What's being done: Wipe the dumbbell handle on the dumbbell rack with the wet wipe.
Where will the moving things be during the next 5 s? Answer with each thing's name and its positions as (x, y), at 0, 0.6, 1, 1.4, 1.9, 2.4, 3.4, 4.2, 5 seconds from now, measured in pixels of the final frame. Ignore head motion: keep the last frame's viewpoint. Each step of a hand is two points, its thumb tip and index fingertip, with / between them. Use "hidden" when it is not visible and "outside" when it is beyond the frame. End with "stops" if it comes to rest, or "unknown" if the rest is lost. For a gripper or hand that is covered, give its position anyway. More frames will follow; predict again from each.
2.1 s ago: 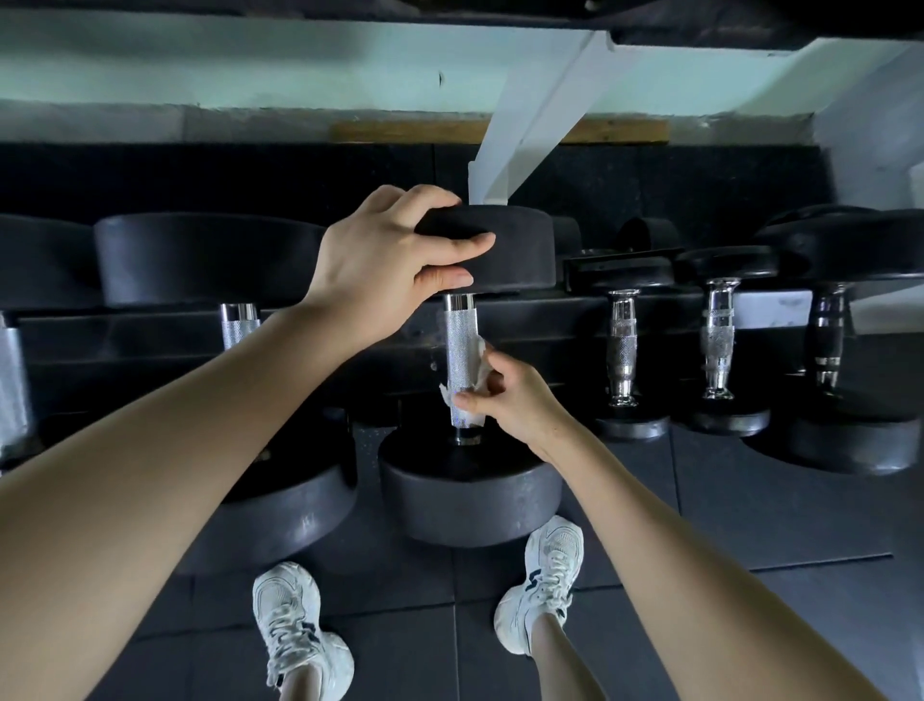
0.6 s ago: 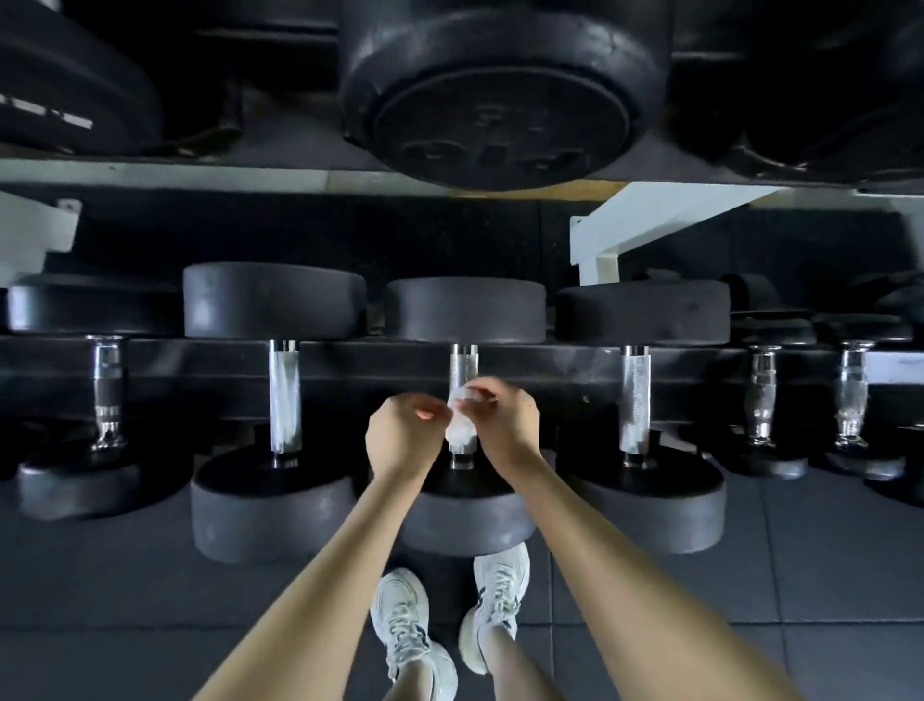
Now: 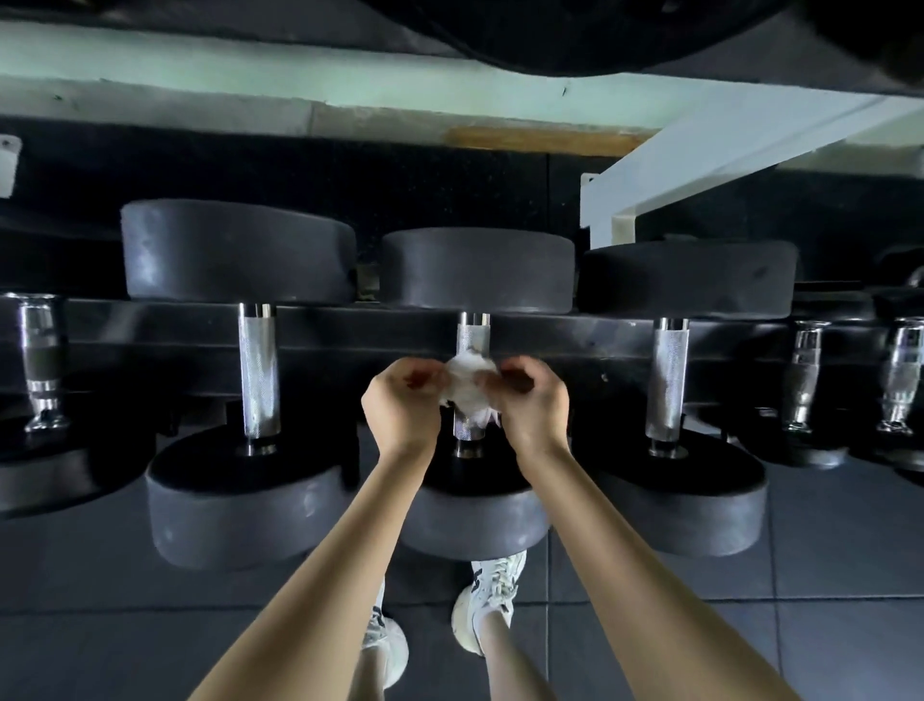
white wet wipe: (471, 386) (473, 382) (475, 339) (474, 381) (471, 395) (528, 389) (483, 339) (484, 342) (488, 401)
left hand: (441, 377)/(446, 370) (473, 335)/(471, 352) (476, 322)/(475, 322) (478, 379)/(467, 380) (483, 422)/(459, 432) (476, 387)/(475, 365) (435, 392)/(464, 353) (428, 392)/(479, 342) (374, 419)/(429, 375)
right hand: (473, 375)/(490, 369) (479, 353)/(465, 360) (478, 323)/(487, 322) (470, 380)/(481, 382) (470, 422)/(480, 423) (563, 402)/(554, 395) (474, 350)/(492, 321) (476, 343)/(487, 331) (475, 408)/(473, 398)

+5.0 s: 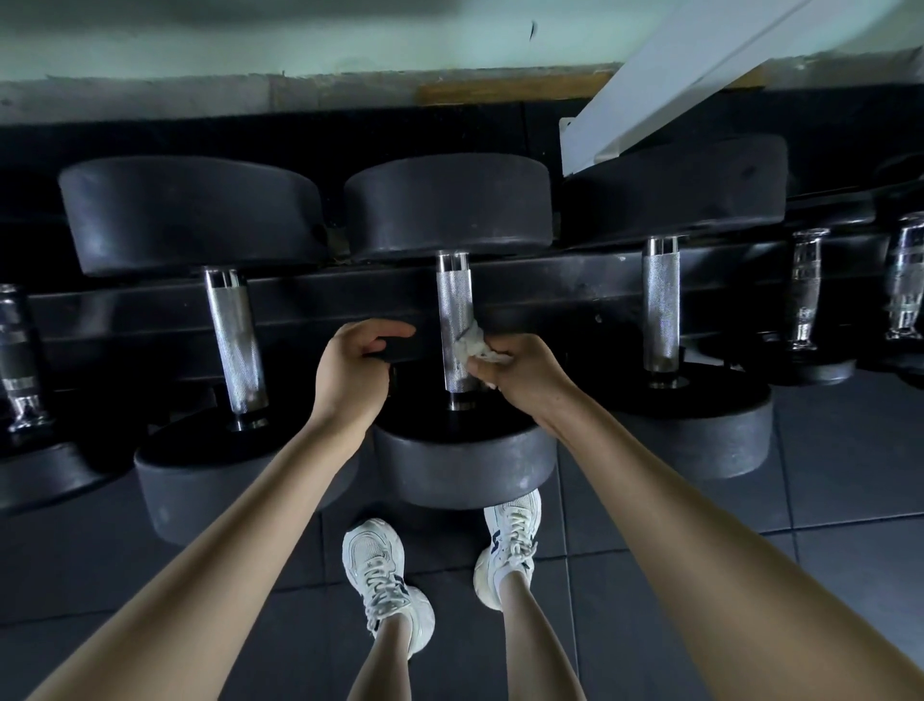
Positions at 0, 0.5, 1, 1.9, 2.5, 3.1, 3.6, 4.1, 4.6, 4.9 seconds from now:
white wet wipe: (478, 351) (439, 350) (452, 352) (448, 284) (449, 331) (433, 347) (392, 350) (247, 343) (251, 352) (232, 302)
left hand: (360, 378)/(412, 327) (406, 337)/(416, 318) (456, 345)/(450, 347) (465, 282)/(439, 280) (467, 346)/(458, 348) (412, 374)/(451, 329) (386, 363)/(405, 331) (158, 363)/(171, 338) (142, 369)/(155, 351) (138, 349)/(150, 323)
right hand: (465, 358)/(462, 350) (430, 343)/(439, 371) (449, 341)/(454, 344) (506, 313)/(490, 315) (454, 316)/(443, 284) (444, 332)/(454, 343) (374, 327)/(390, 345) (251, 323)/(253, 311) (233, 353)/(248, 350) (210, 303)/(225, 303)

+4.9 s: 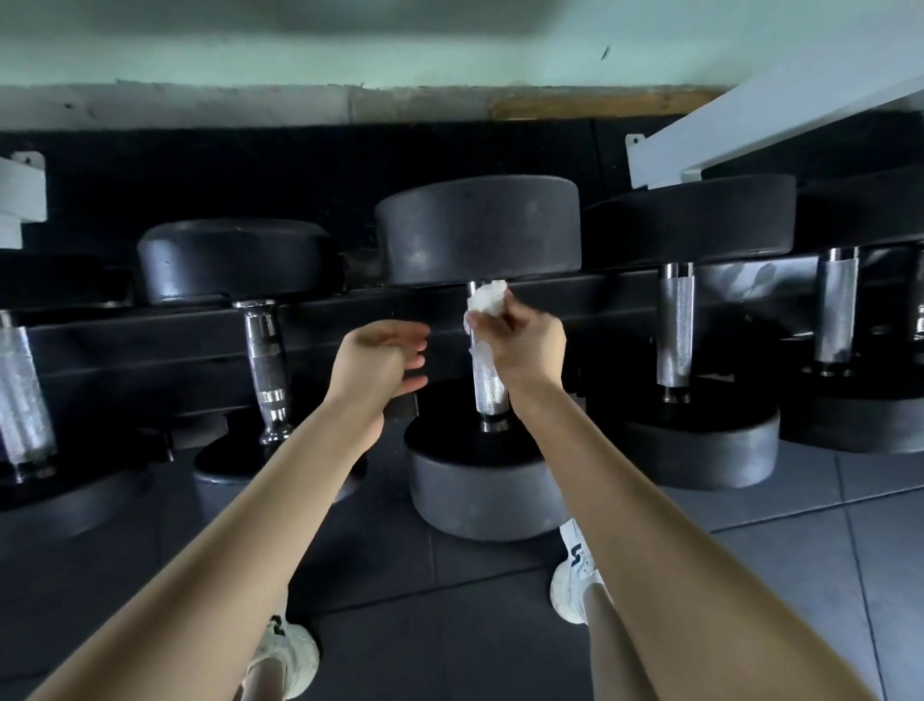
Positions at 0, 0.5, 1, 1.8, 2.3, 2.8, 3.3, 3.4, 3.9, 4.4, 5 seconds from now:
white wet wipe: (487, 309) (498, 354) (494, 344) (489, 341) (503, 405) (489, 376) (490, 376) (490, 374) (486, 325) (498, 396) (492, 371)
left hand: (405, 357)/(431, 331) (513, 338)/(495, 344) (489, 321)/(481, 336) (481, 322)/(471, 332) (495, 395)/(470, 406) (486, 364)/(479, 359) (487, 335)/(482, 324) (488, 339)/(484, 323) (478, 293)/(486, 287) (495, 379)/(490, 361) (490, 327)/(490, 309)
right hand: (467, 311)/(476, 311) (470, 382)/(472, 359) (484, 309)/(487, 304) (482, 324)/(495, 309) (495, 398)/(502, 388) (522, 372)/(483, 357) (483, 339)/(483, 336) (479, 344)/(478, 360) (482, 292)/(480, 294) (481, 385)/(484, 385) (483, 328)/(482, 326)

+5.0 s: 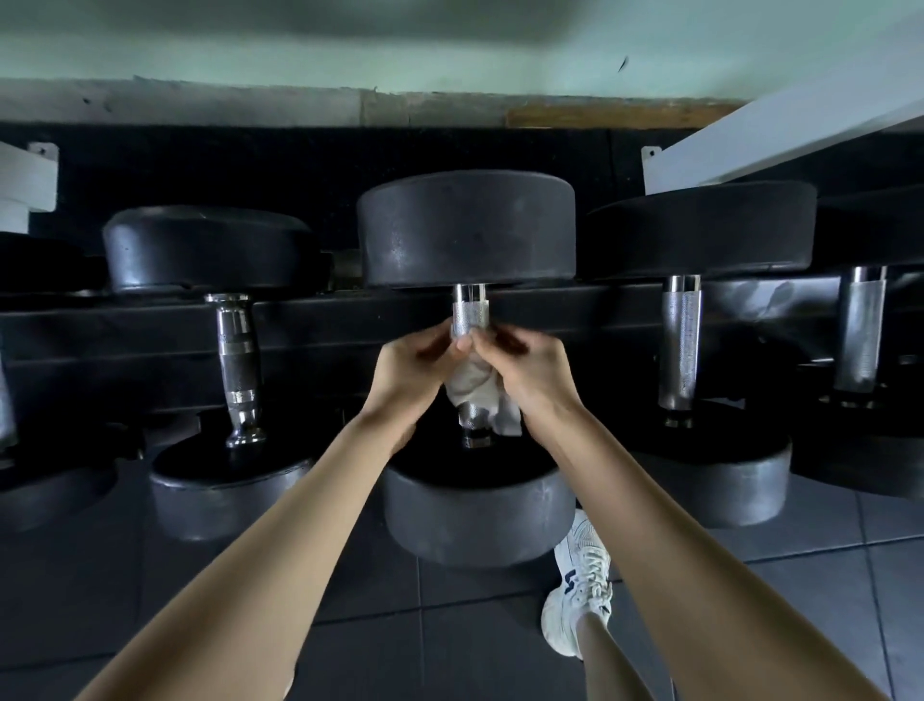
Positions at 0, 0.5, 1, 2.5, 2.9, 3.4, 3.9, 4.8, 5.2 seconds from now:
white wet wipe: (476, 383) (480, 436) (252, 488) (261, 387) (249, 377) (205, 385) (213, 373) (230, 365) (235, 360)
left hand: (475, 335)/(477, 316) (473, 417)/(458, 409) (170, 445)/(159, 451) (206, 339)/(214, 350) (184, 343)/(197, 360) (214, 356)/(198, 347) (216, 337)/(212, 342) (223, 326)/(231, 332) (233, 318)/(244, 326)
right hand: (468, 336)/(470, 334) (479, 410)/(489, 408) (296, 426)/(303, 416) (275, 343)/(264, 342) (271, 350)/(260, 338) (208, 353)/(196, 321) (230, 322)/(247, 324) (233, 331)/(244, 323) (233, 318)/(245, 312)

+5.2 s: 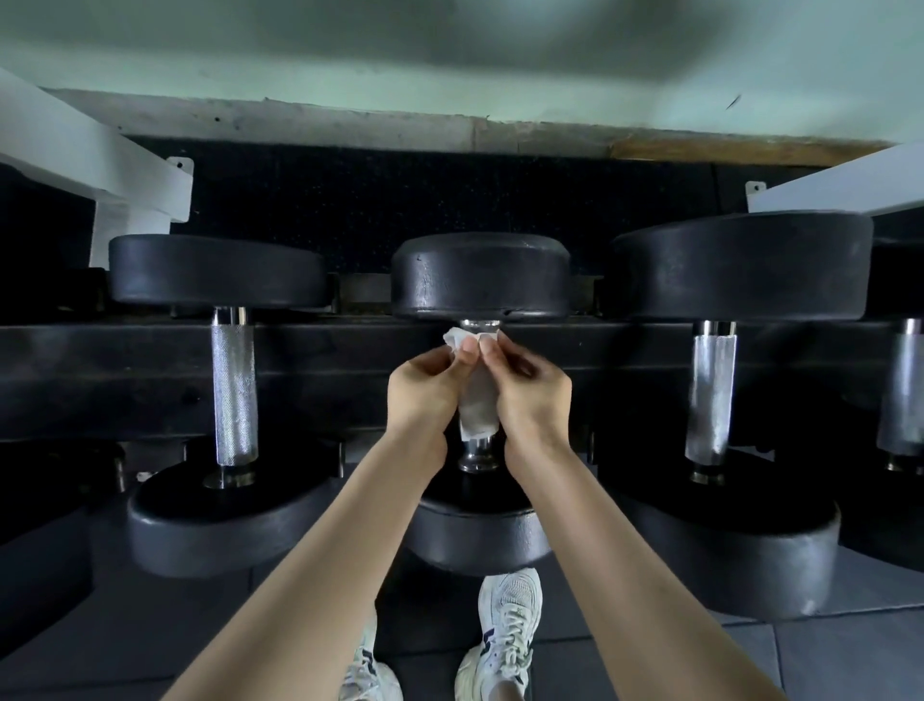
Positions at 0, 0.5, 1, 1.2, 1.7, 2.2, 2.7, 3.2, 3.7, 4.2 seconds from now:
white wet wipe: (475, 382) (477, 381) (477, 384) (474, 405) (470, 434) (471, 441) (476, 423) (476, 416) (478, 385) (479, 379)
left hand: (477, 340)/(484, 348) (475, 330)/(479, 342) (483, 330)/(480, 347) (483, 361)/(481, 377) (482, 407)/(472, 406) (484, 449)/(480, 445) (480, 385)/(465, 370) (478, 390)/(482, 392) (471, 347)/(466, 341) (472, 334)/(480, 331)
right hand: (480, 340)/(485, 334) (476, 331)/(481, 330) (478, 334)/(479, 330) (477, 366)/(476, 361) (475, 415)/(490, 406) (472, 445)/(482, 425) (481, 381)/(489, 366) (495, 386)/(481, 404) (481, 342)/(486, 339) (478, 332)/(478, 331)

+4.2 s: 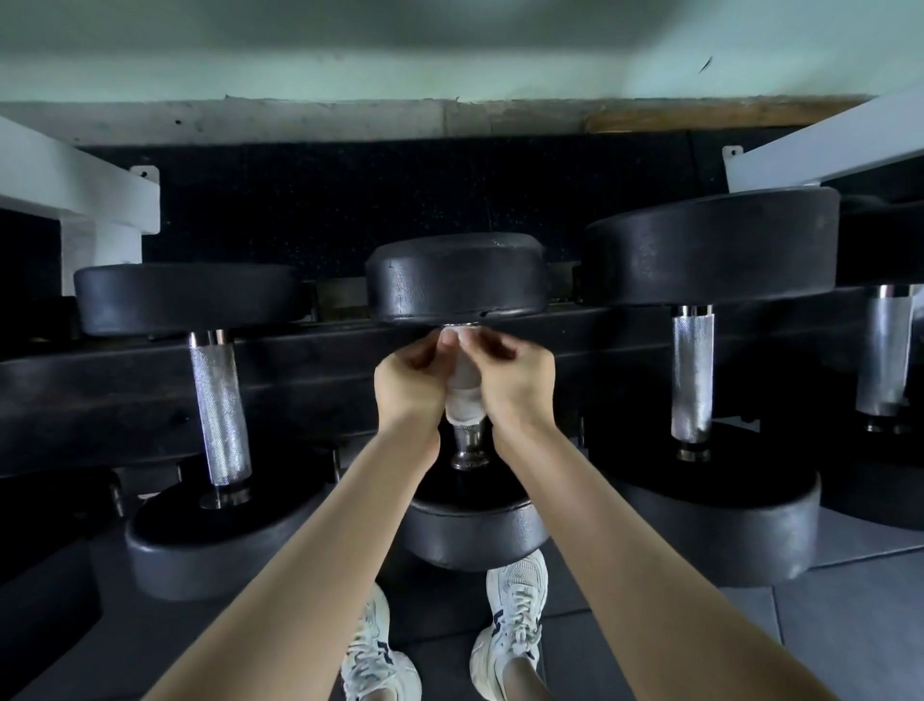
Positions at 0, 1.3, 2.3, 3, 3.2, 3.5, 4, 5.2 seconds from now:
white wet wipe: (463, 379) (491, 474) (278, 425) (238, 434) (219, 445) (198, 449) (232, 454) (199, 410)
left hand: (454, 335)/(461, 331) (473, 465)/(468, 461) (114, 430)/(137, 428) (177, 415)/(187, 412) (158, 426)/(175, 421) (180, 432)/(192, 424) (209, 428)/(209, 413) (181, 371)/(197, 407)
right hand: (459, 332)/(459, 331) (518, 451)/(517, 440) (294, 400)/(276, 425) (274, 428)/(258, 407) (255, 433)/(239, 415) (210, 455)/(219, 397) (208, 426)/(247, 415) (206, 392)/(220, 393)

